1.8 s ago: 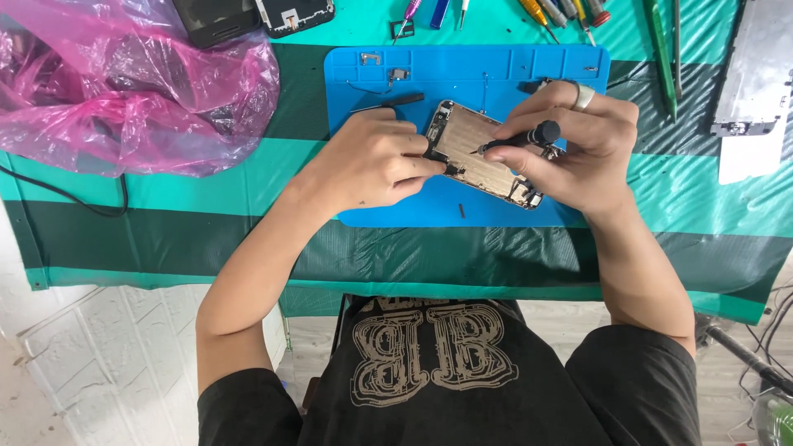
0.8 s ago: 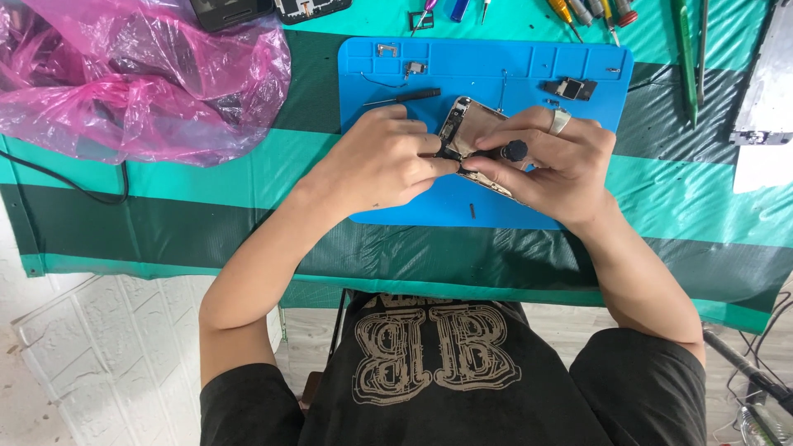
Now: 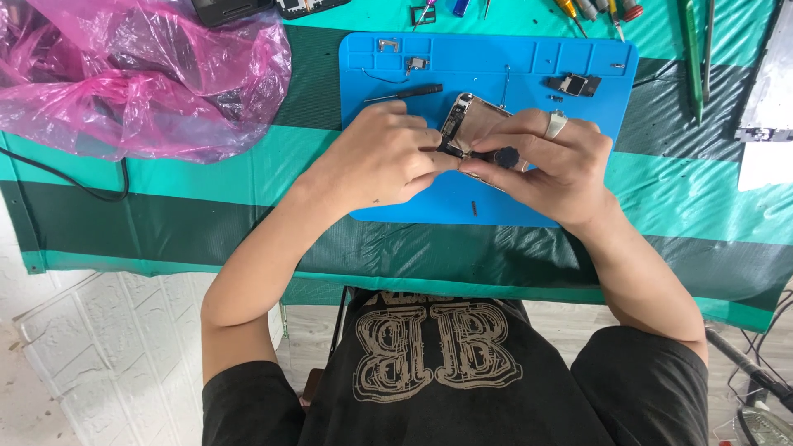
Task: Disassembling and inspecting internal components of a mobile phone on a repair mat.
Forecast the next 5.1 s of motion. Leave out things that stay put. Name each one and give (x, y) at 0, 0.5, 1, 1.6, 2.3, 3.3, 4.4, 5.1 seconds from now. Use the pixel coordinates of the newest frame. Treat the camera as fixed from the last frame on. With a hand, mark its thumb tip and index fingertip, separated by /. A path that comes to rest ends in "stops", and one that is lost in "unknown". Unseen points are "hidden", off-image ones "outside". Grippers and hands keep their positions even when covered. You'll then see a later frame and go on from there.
left hand: (443, 168)/(461, 166) (440, 157)/(450, 168) (439, 157)/(447, 169) (377, 74)/(398, 99) (417, 134)/(434, 145) (416, 133)/(438, 131) (441, 119)/(448, 101) (472, 140)/(465, 109)
right hand: (462, 173)/(479, 147) (458, 166)/(468, 155) (461, 164)/(469, 154) (467, 179)/(480, 153) (499, 138)/(482, 121) (491, 141)/(467, 141) (458, 163)/(468, 153) (478, 149)/(456, 156)

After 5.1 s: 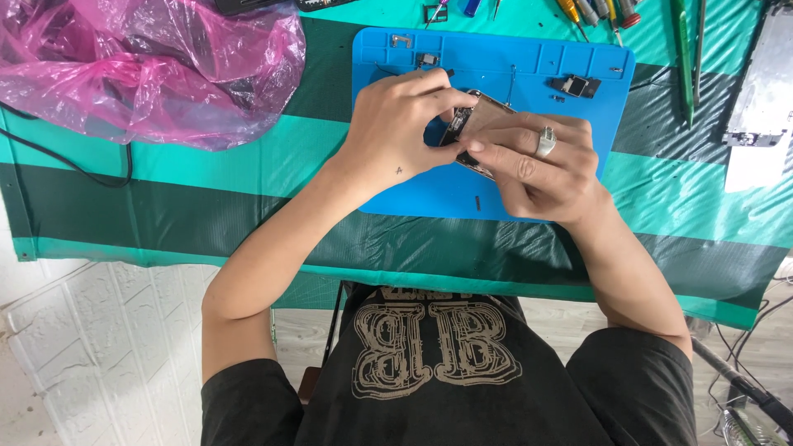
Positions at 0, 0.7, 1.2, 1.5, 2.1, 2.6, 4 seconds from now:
gold phone housing: (504, 149) (504, 151) (505, 150) (512, 149) (514, 149) (514, 154) (617, 79)
black precision screwdriver with silver chuck: hidden hidden (500, 149) (585, 114) (626, 93) (663, 81) (730, 133)
left hand: (479, 136)/(473, 105) (477, 140)/(474, 106) (459, 134)/(470, 105) (467, 134)/(474, 104) (459, 166)/(493, 108) (448, 168)/(491, 107) (425, 65)/(442, 27)
right hand: (489, 141)/(470, 145) (466, 155)/(469, 152) (493, 147)/(518, 135) (586, 103)/(621, 87) (626, 77)/(681, 62) (692, 63)/(749, 43) (701, 82)/(687, 86)

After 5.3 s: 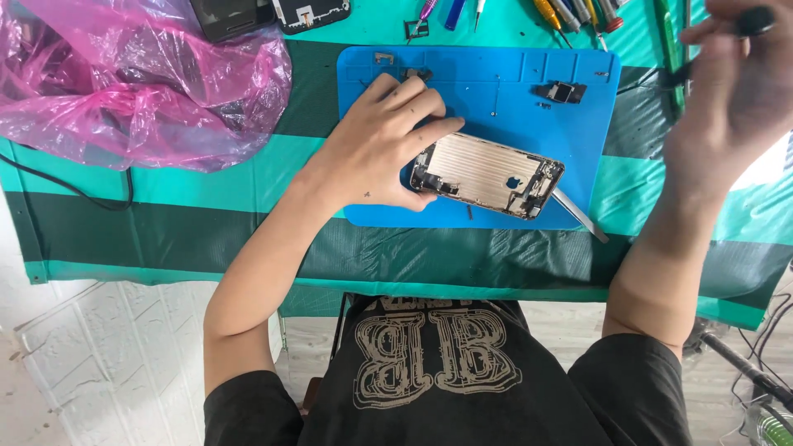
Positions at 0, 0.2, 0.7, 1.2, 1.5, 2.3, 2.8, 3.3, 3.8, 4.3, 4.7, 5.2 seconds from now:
gold phone housing: (487, 173) (486, 174) (459, 156) (485, 156) stops
black precision screwdriver with silver chuck: (712, 52) (643, 52) (563, 52) (557, 56) (564, 75) (562, 108) (534, 128) (531, 133) (532, 132) (537, 126) (539, 124) (551, 121)
left hand: (438, 198)/(460, 123) (443, 198)/(451, 120) (428, 195)/(409, 115) (449, 199)/(442, 110) (460, 131)/(449, 110) (444, 145)/(446, 119) (433, 153)/(443, 147) (449, 177)/(450, 156) (454, 163)/(456, 155) (460, 154)/(461, 157) (462, 153)/(465, 146) (455, 172)/(468, 126)
right hand: (723, 36)/(714, 13) (641, 39)/(665, 39) (571, 51)/(587, 39) (561, 58)/(574, 42) (588, 76)/(594, 58) (587, 106)/(598, 76) (552, 131)/(567, 105) (549, 138)/(561, 112) (546, 136)/(559, 112) (556, 131)/(572, 104) (552, 126)/(574, 105) (568, 122)/(588, 98)

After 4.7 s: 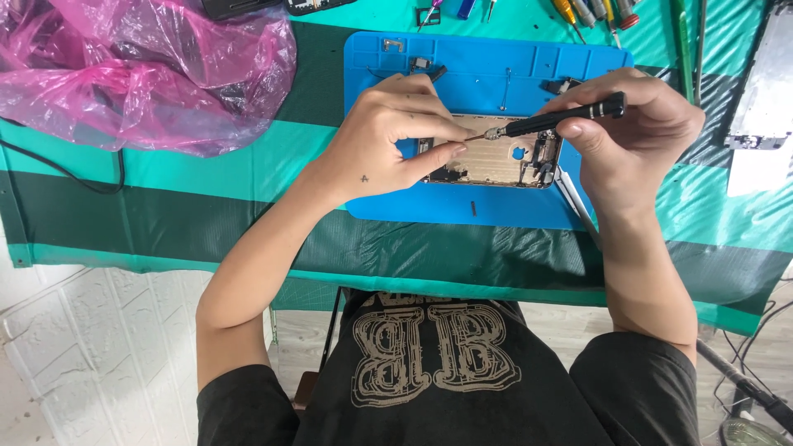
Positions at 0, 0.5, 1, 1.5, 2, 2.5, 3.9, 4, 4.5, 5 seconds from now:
black precision screwdriver with silver chuck: (548, 120) (561, 117) (552, 156) (515, 175) (491, 176) (489, 176) (469, 188) (470, 189) (468, 193) (469, 197)
left hand: (467, 147)/(471, 140) (459, 167)/(474, 119) (455, 172)/(474, 127) (459, 175)/(473, 125) (462, 172)/(470, 122) (459, 170)/(470, 126) (457, 164)/(469, 130) (460, 166)/(470, 128) (462, 166)/(471, 131) (469, 171)/(472, 132)
right hand: (561, 123)/(585, 102) (578, 119)/(599, 95) (552, 169)/(580, 143) (510, 193)/(523, 166) (491, 191)/(498, 170) (491, 189)/(494, 170) (467, 203)/(457, 210) (466, 210)/(460, 210) (463, 213)/(455, 213) (463, 216)/(452, 212)

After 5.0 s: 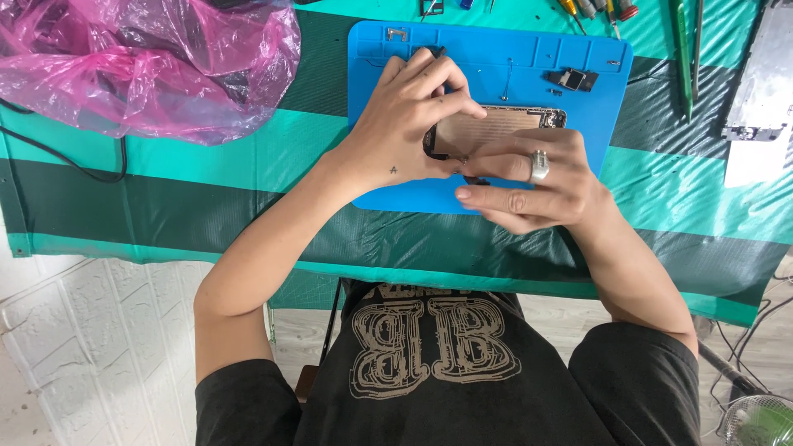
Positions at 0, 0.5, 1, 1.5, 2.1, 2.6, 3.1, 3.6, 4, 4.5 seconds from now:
left hand: (473, 158)/(476, 118) (487, 172)/(477, 118) (469, 156)/(475, 117) (464, 157)/(476, 115) (484, 172)/(475, 119) (481, 159)/(475, 117) (478, 156)/(474, 118) (479, 160)/(475, 116) (461, 157)/(462, 141) (467, 158)/(443, 161)
right hand: (469, 199)/(458, 195) (487, 180)/(455, 198) (481, 182)/(464, 195) (471, 203)/(467, 197) (487, 181)/(459, 197) stops

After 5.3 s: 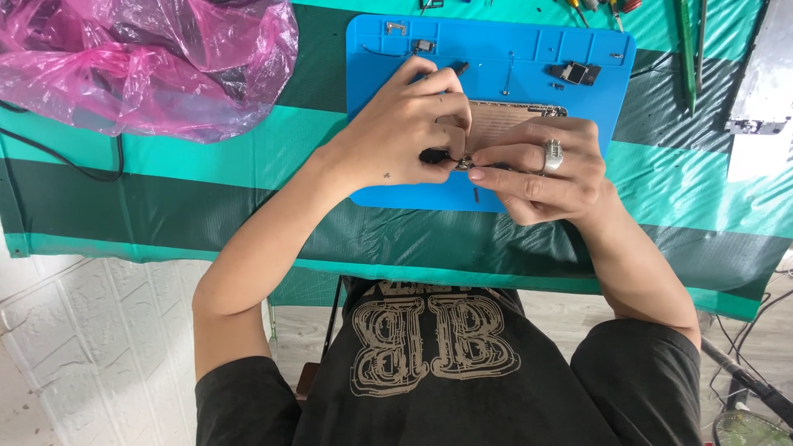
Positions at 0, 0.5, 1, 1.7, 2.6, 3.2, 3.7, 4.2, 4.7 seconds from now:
black precision screwdriver with silver chuck: (478, 167) (480, 165) (555, 136) (566, 129) (562, 132) (559, 147) (569, 129) (581, 113) (577, 113)
left hand: (457, 152)/(448, 161) (468, 153)/(459, 157) (482, 177)/(478, 149) (484, 166)/(486, 152) (481, 154)/(483, 147) (480, 143)/(480, 136) (478, 148)/(485, 143) stops
right hand: (499, 161)/(471, 177) (499, 160)/(476, 173) (589, 127)/(613, 95) (603, 121)/(640, 90) (599, 124)/(642, 99) (551, 164)/(621, 156) (548, 139)/(660, 107) (554, 125)/(673, 69) (552, 121)/(664, 70)

